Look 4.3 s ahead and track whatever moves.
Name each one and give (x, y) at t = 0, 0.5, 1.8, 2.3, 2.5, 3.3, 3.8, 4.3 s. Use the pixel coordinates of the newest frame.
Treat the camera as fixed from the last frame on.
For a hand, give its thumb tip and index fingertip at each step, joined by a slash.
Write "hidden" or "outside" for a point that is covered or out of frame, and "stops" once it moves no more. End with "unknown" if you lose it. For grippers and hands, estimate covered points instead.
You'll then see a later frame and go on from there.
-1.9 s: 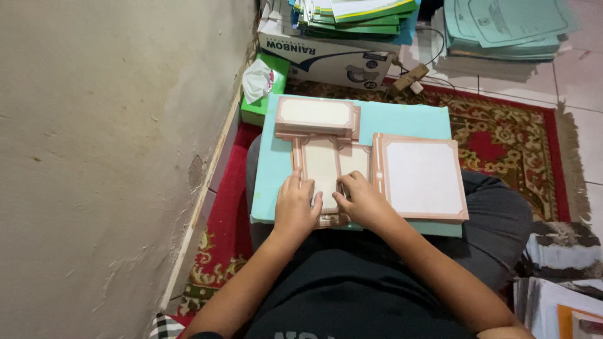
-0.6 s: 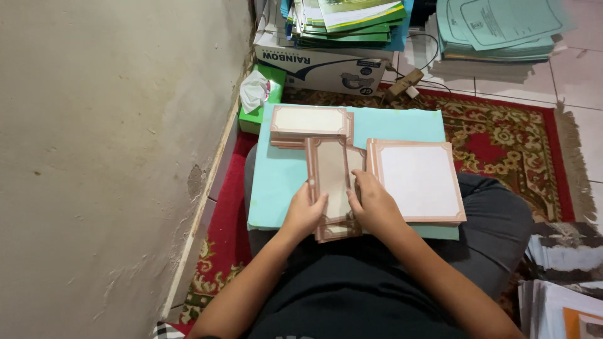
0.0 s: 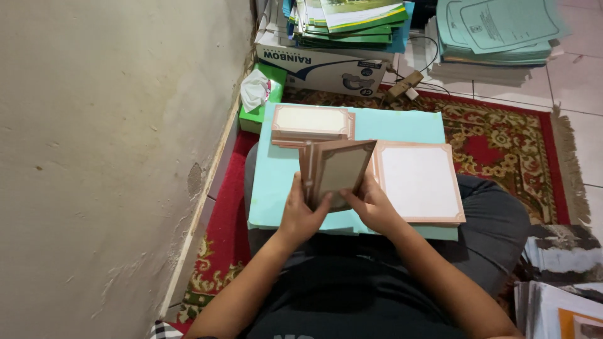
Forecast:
stack of folded brown-bordered cards: (336, 172) (296, 158) (300, 149) (318, 180) (317, 175) (314, 180) (316, 181) (312, 203)
stack of folded brown-bordered cards: (312, 123) (312, 123) (296, 149) hidden hidden hidden hidden hidden
left hand: (328, 195)/(307, 171) (296, 175)/(283, 159) (275, 144)/(261, 124) (294, 194)/(295, 171) (294, 192)/(262, 159) (290, 187)/(284, 178) (294, 183)/(293, 179) (312, 196)/(322, 195)
right hand: (342, 190)/(342, 167) (337, 184)/(336, 172) (316, 145)/(328, 130) (347, 190)/(338, 165) (355, 186)/(372, 142) (344, 186)/(346, 177) (337, 183)/(347, 180) (323, 195)/(318, 190)

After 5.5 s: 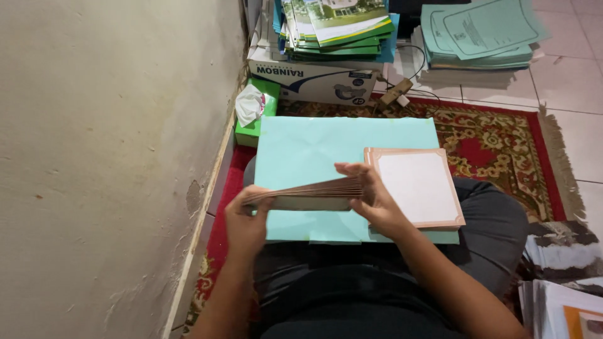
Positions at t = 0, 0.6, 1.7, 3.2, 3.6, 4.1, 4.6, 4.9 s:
stack of folded brown-bordered cards: (309, 195) (312, 195) (315, 190) (299, 192) (315, 189) (314, 186) (307, 136) (306, 135)
left hand: (274, 194)/(272, 195) (290, 197)/(287, 195) (291, 195)/(288, 186) (261, 196)/(269, 198) (286, 195)/(288, 196) (283, 194)/(287, 190) (281, 135)/(267, 126) (281, 136)/(269, 124)
right hand: (348, 200)/(347, 168) (331, 199)/(329, 191) (335, 190)/(333, 183) (356, 183)/(355, 187) (350, 190)/(341, 179) (348, 191)/(340, 184) (334, 134)/(340, 123) (334, 137)/(341, 125)

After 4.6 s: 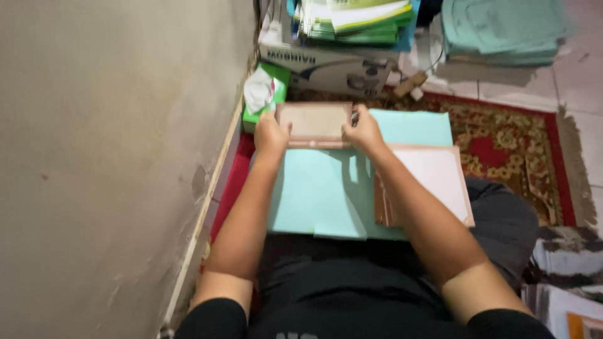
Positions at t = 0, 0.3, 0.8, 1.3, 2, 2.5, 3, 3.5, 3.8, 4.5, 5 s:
left hand: (289, 123)/(276, 112) (290, 124)/(278, 111) (389, 256)/(377, 262) (385, 260)/(375, 258) (427, 271)/(417, 265) (430, 214)/(435, 189) (427, 217)/(432, 184) (431, 232)/(431, 185) (433, 228)/(431, 187) (434, 222)/(428, 185) (428, 221)/(426, 181)
right hand: (344, 124)/(351, 113) (344, 128)/(352, 115) (440, 148)/(434, 145) (470, 184)/(477, 180) (436, 188)/(461, 175) (437, 192)/(468, 171) (464, 193)/(467, 174) (462, 190)/(465, 177) (461, 194)/(467, 184) (489, 178)/(473, 172) (470, 193)/(459, 168)

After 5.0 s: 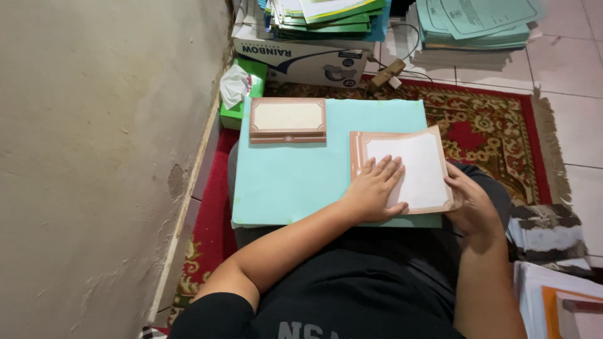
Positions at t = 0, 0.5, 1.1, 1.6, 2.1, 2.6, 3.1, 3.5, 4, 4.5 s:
brown-bordered invitation card: (402, 171) (404, 169) (401, 170) (384, 171) stops
left hand: (406, 208)/(403, 168) (406, 209)/(405, 167) (405, 211)/(403, 168) (403, 184)/(417, 169) (396, 170)/(404, 151) (392, 165)/(394, 142) (391, 163)/(391, 140) stops
right hand: (444, 178)/(434, 154) (437, 172)/(425, 161) (464, 170)/(422, 171) (381, 220)/(374, 202) (412, 205)/(399, 178) (400, 177)/(393, 149) (399, 172)/(391, 146) (406, 187)/(400, 159) (401, 169)/(398, 140) (398, 171)/(392, 147)

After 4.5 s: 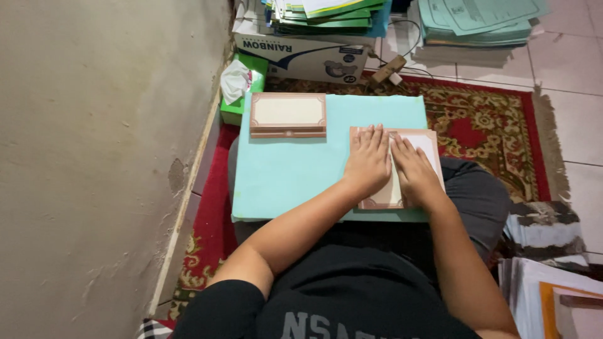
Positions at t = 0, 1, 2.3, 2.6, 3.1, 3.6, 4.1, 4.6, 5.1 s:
left hand: (388, 156)/(387, 133) (389, 157)/(386, 134) (390, 156)/(391, 132) (389, 156)/(388, 131) (389, 157)/(388, 131) (389, 157)/(395, 134) (391, 157)/(392, 134) (397, 199)/(395, 166) (386, 215)/(400, 190)
right hand: (396, 166)/(391, 143) (400, 167)/(396, 139) (404, 196)/(396, 166) (402, 164)/(389, 138) (400, 189)/(393, 162) (402, 175)/(397, 146) (402, 170)/(396, 143) (402, 190)/(398, 162) (414, 173)/(419, 152)

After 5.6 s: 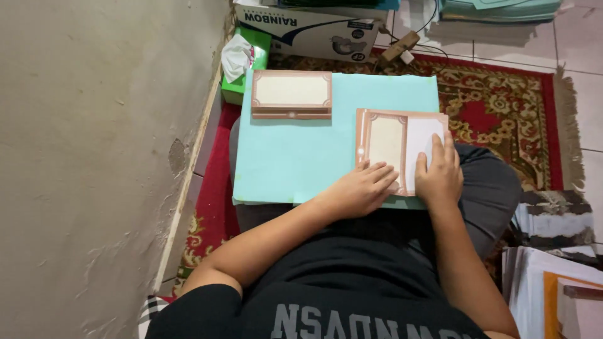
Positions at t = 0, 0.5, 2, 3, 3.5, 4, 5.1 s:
brown-bordered invitation card: (383, 153) (385, 154) (294, 163) stops
brown-bordered invitation card: (416, 152) (416, 152) (416, 152) (396, 154) (381, 155) stops
left hand: (391, 195)/(399, 174) (398, 201)/(412, 181) (415, 178)/(411, 145) (413, 176)/(410, 148) (423, 156)/(410, 148) stops
right hand: (420, 156)/(435, 135) (423, 158)/(435, 136) (423, 160)/(449, 149) (441, 158)/(453, 137) (428, 165)/(418, 147) (419, 168)/(421, 143) (427, 169)/(429, 144)

